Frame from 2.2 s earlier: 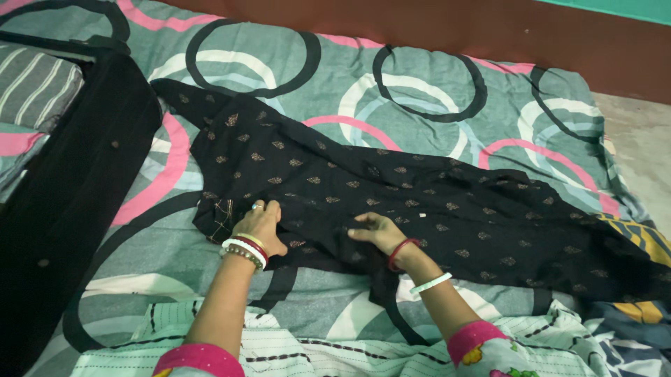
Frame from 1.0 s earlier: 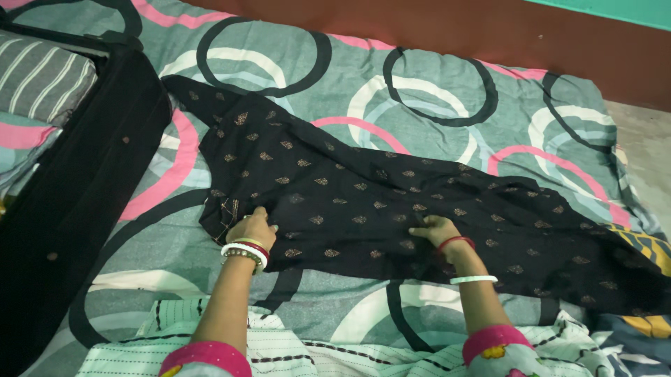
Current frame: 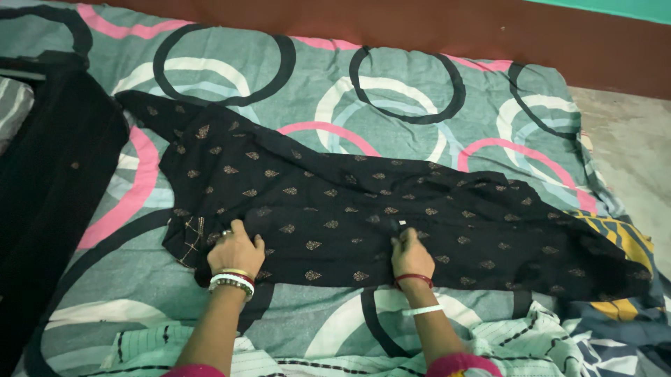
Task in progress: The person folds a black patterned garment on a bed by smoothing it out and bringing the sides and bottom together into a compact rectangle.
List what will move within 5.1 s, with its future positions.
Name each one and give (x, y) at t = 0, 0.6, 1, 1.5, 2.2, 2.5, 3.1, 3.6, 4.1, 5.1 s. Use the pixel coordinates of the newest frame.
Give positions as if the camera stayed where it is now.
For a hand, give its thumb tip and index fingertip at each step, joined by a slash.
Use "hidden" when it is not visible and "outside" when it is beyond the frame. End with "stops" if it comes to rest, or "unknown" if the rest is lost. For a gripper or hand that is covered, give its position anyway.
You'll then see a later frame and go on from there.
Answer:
black patterned garment: (372, 218) (372, 219) (376, 218) (355, 231) (344, 242) (340, 240) (319, 247) (314, 243) (322, 236) (343, 249)
left hand: (260, 236)/(238, 228) (224, 240)/(164, 261) (233, 240)/(195, 235) (189, 290)/(181, 283) (161, 292)/(111, 278) (354, 292)/(344, 268) (464, 291)/(471, 258) (469, 284)/(483, 263) (471, 288)/(466, 249) (288, 202)/(282, 189)
right hand: (394, 238)/(403, 238) (270, 297)/(274, 244) (262, 268)/(246, 239) (229, 304)/(206, 278) (248, 315)/(239, 276) (423, 263)/(421, 242) (533, 257)/(549, 258) (553, 250)/(570, 253) (562, 230)/(593, 221) (397, 203)/(387, 180)

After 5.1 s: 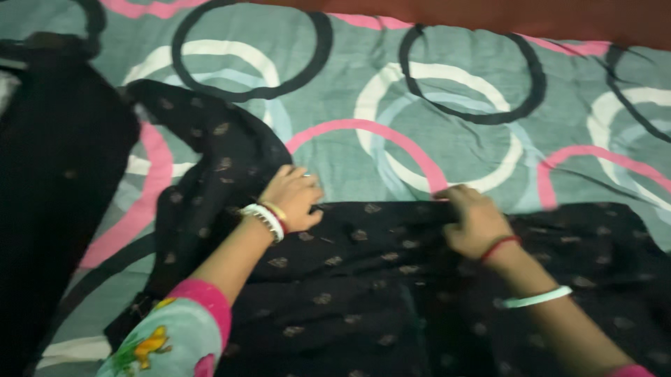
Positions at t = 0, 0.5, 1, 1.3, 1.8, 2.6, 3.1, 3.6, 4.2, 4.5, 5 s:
black patterned garment: (383, 278) (356, 280) (356, 281) (384, 285) (396, 284) (402, 279) (397, 279) (403, 280) (399, 278) stops
left hand: (321, 216)/(314, 201) (250, 168)/(245, 155) (132, 156)/(161, 132) (217, 297)/(234, 269) (262, 274)/(244, 271) (212, 227)/(202, 225) (201, 214)/(191, 209) (200, 226)/(178, 222) (202, 215)/(176, 224) (199, 216)/(183, 224) (190, 215)/(191, 218)
right hand: (451, 227)/(440, 197) (347, 205)/(348, 197) (370, 204)/(365, 197) (368, 249)/(358, 244) (261, 310)/(258, 277) (277, 298)/(285, 279) (315, 287)/(310, 272) (384, 287)/(382, 287) (351, 265)/(346, 266) (331, 283)/(348, 276) (383, 260)/(373, 253)

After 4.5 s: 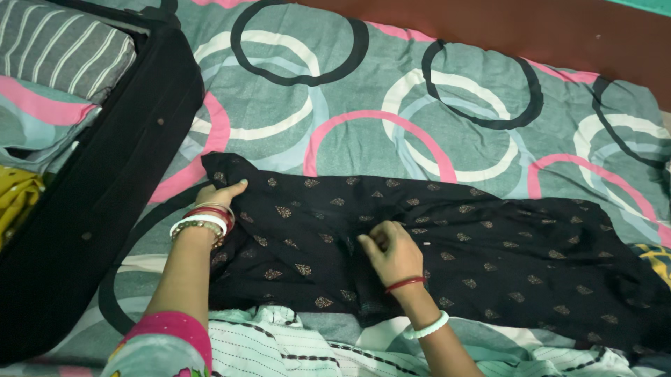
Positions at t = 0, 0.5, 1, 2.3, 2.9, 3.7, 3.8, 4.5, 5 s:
black patterned garment: (411, 249) (410, 250) (411, 249) (409, 249) (408, 245) (396, 244) (393, 240) (400, 244) (416, 245)
left hand: (243, 182)/(224, 190) (235, 181)/(231, 185) (242, 185)/(234, 188) (292, 188)/(293, 185) (326, 242)/(306, 192) (387, 250)/(368, 201) (398, 245)/(377, 198) (480, 235)/(465, 195) (495, 215)/(491, 188)
right hand: (360, 243)/(374, 240) (398, 235)/(389, 229) (424, 236)/(417, 223) (407, 232)/(420, 223) (427, 230)/(434, 230) (477, 220)/(485, 209) (492, 233)/(498, 216) (530, 230)/(533, 219) (547, 203)/(540, 188)

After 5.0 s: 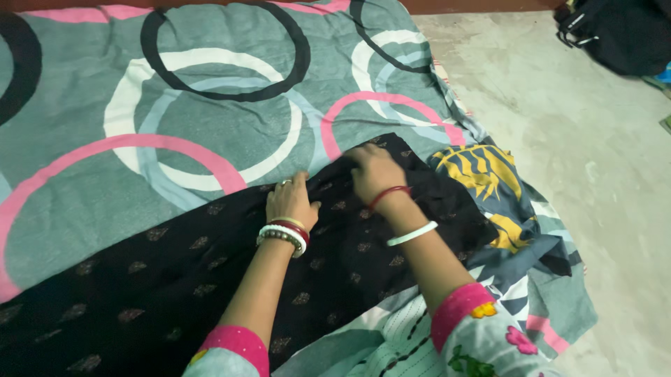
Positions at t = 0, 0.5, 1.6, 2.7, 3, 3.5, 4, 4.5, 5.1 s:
black patterned garment: (246, 278) (257, 275) (261, 273) (248, 278) (252, 282) (255, 283) (256, 281) (258, 277) (251, 282)
left hand: (318, 202)/(305, 175) (318, 198)/(324, 175) (315, 193)/(308, 172) (335, 241)/(333, 214) (339, 243)/(336, 213) (340, 243)/(333, 213) (340, 242)/(332, 213) (338, 237)/(341, 228) (296, 244)/(280, 230)
right hand: (357, 172)/(347, 158) (365, 183)/(348, 173) (425, 129)/(412, 119) (451, 151)/(451, 154) (412, 159)/(430, 162) (434, 137)/(438, 141) (439, 136)/(454, 134) (444, 153)/(455, 151) (431, 137)/(446, 148)

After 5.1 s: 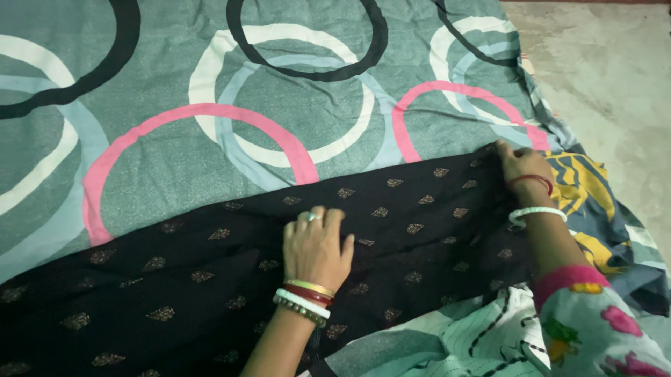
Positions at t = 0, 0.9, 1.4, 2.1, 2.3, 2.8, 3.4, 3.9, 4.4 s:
black patterned garment: (299, 270) (280, 274) (265, 274) (271, 275) (271, 277) (275, 277) (281, 275) stops
left hand: (354, 240)/(340, 223) (301, 266)/(286, 218) (291, 276)/(275, 226) (265, 260)/(259, 226) (272, 269)/(262, 230) (269, 272)/(263, 243) (238, 239)/(236, 222) (78, 248)/(71, 238) (143, 229)/(142, 226)
right hand: (500, 145)/(515, 159) (384, 224)/(388, 180) (308, 279)/(304, 233) (308, 244)/(306, 239) (311, 268)/(307, 258) (320, 277)/(313, 263) (294, 293)/(292, 239) (295, 304)/(294, 242) (291, 302)/(290, 241)

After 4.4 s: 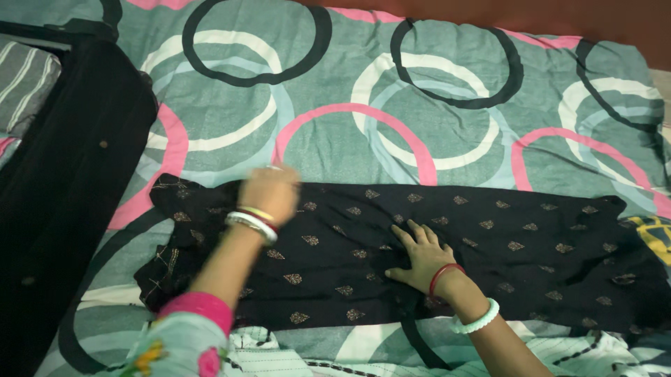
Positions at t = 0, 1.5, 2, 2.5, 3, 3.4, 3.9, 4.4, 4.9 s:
black patterned garment: (383, 256) (376, 238) (370, 240) (368, 244) (366, 243) (366, 243) (363, 242) (377, 243) (364, 244)
left hand: (290, 188)/(289, 186) (326, 255)/(310, 213) (338, 257)/(315, 216) (339, 262)/(316, 217) (343, 265)/(323, 216) (346, 271)/(317, 212) (352, 266)/(335, 215) (327, 241)/(304, 203) (277, 226)/(242, 201)
right hand: (387, 277)/(394, 227) (387, 248)/(401, 209) (395, 245)/(401, 229) (417, 216)/(422, 208) (382, 239)/(390, 225) (385, 205)/(392, 202) (354, 236)/(350, 214) (365, 246)/(383, 206) (348, 260)/(367, 216)

